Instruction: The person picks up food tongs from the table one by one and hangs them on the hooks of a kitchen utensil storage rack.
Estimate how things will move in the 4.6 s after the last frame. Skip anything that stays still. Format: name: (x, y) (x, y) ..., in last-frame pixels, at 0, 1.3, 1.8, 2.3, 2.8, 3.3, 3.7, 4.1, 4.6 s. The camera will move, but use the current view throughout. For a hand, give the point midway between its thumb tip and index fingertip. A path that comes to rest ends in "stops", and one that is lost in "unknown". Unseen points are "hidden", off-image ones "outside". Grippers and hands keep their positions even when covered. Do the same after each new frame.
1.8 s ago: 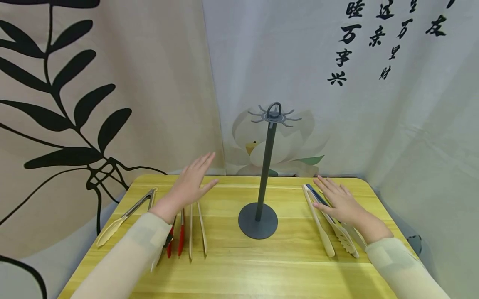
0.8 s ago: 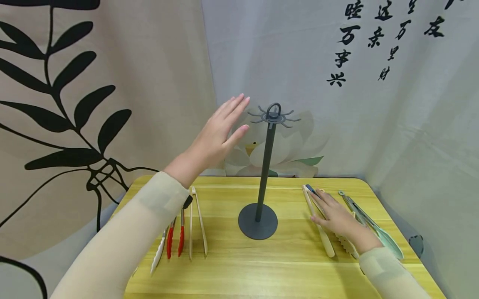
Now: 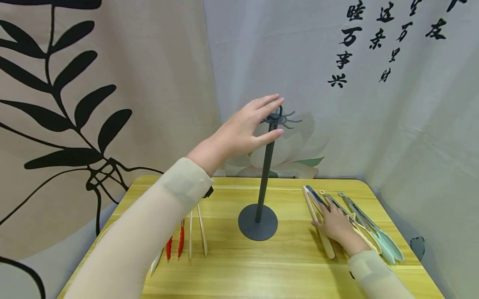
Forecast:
cream plastic tongs: (317, 223) (315, 221) (314, 220) (311, 220) (313, 214) (311, 207) (309, 202) (308, 196) (306, 185)
left hand: (279, 116) (270, 113) (269, 114) unknown
right hand: (310, 211) (313, 216) (312, 216) (309, 215) (309, 206) (309, 200) (307, 195) (305, 192) (305, 182)

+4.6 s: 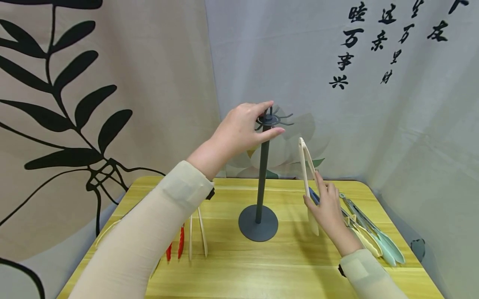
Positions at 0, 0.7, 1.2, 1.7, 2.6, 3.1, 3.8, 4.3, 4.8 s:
cream plastic tongs: (308, 186) (307, 167) (309, 160) (307, 154) (302, 154) (299, 153) (293, 155) (290, 156) (286, 156)
right hand: (306, 183) (303, 169) (304, 164) (304, 158) (300, 158) (296, 159) (290, 161) (286, 165) (282, 166)

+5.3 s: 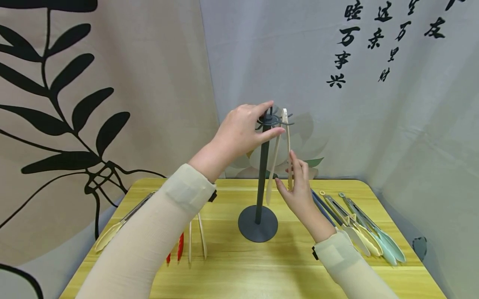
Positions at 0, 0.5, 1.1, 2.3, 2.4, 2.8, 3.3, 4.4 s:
right hand: (279, 166) (280, 167) (287, 171) (315, 183) (317, 184) (321, 189) (326, 193) (323, 211)

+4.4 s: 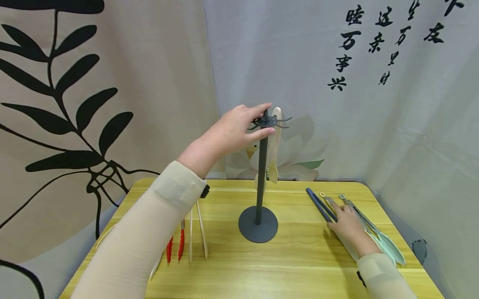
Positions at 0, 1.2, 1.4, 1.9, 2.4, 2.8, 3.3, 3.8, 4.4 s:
blue tongs with gray tips: (331, 219) (328, 218) (327, 218) (326, 219) (325, 219) (325, 213) (324, 208) (320, 198) (317, 186)
right hand: (324, 212) (325, 217) (325, 216) (324, 215) (322, 216) (320, 210) (318, 202) (316, 192) (313, 185)

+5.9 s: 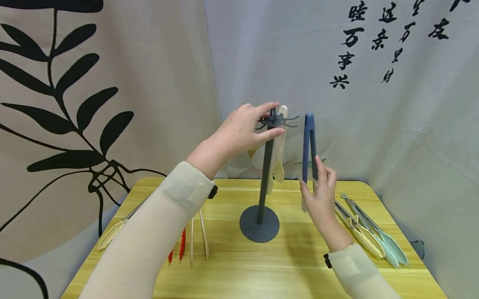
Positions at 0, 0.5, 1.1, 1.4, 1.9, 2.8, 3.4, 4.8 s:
blue tongs with gray tips: (310, 164) (308, 162) (306, 161) (306, 162) (303, 164) (296, 163) (290, 164) (281, 159)
right hand: (303, 170) (302, 167) (301, 167) (300, 168) (298, 169) (292, 171) (284, 173) (284, 178)

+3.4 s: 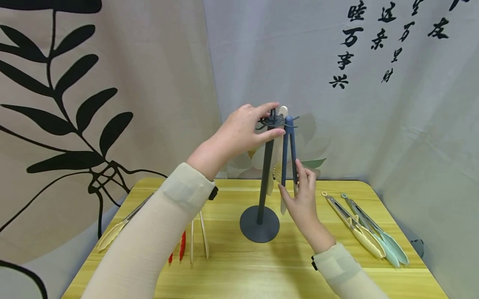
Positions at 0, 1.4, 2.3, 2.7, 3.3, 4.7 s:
blue tongs with gray tips: (289, 164) (281, 159) (276, 158) stops
right hand: (283, 174) (284, 179) (313, 186) (327, 190) (336, 198) (338, 210)

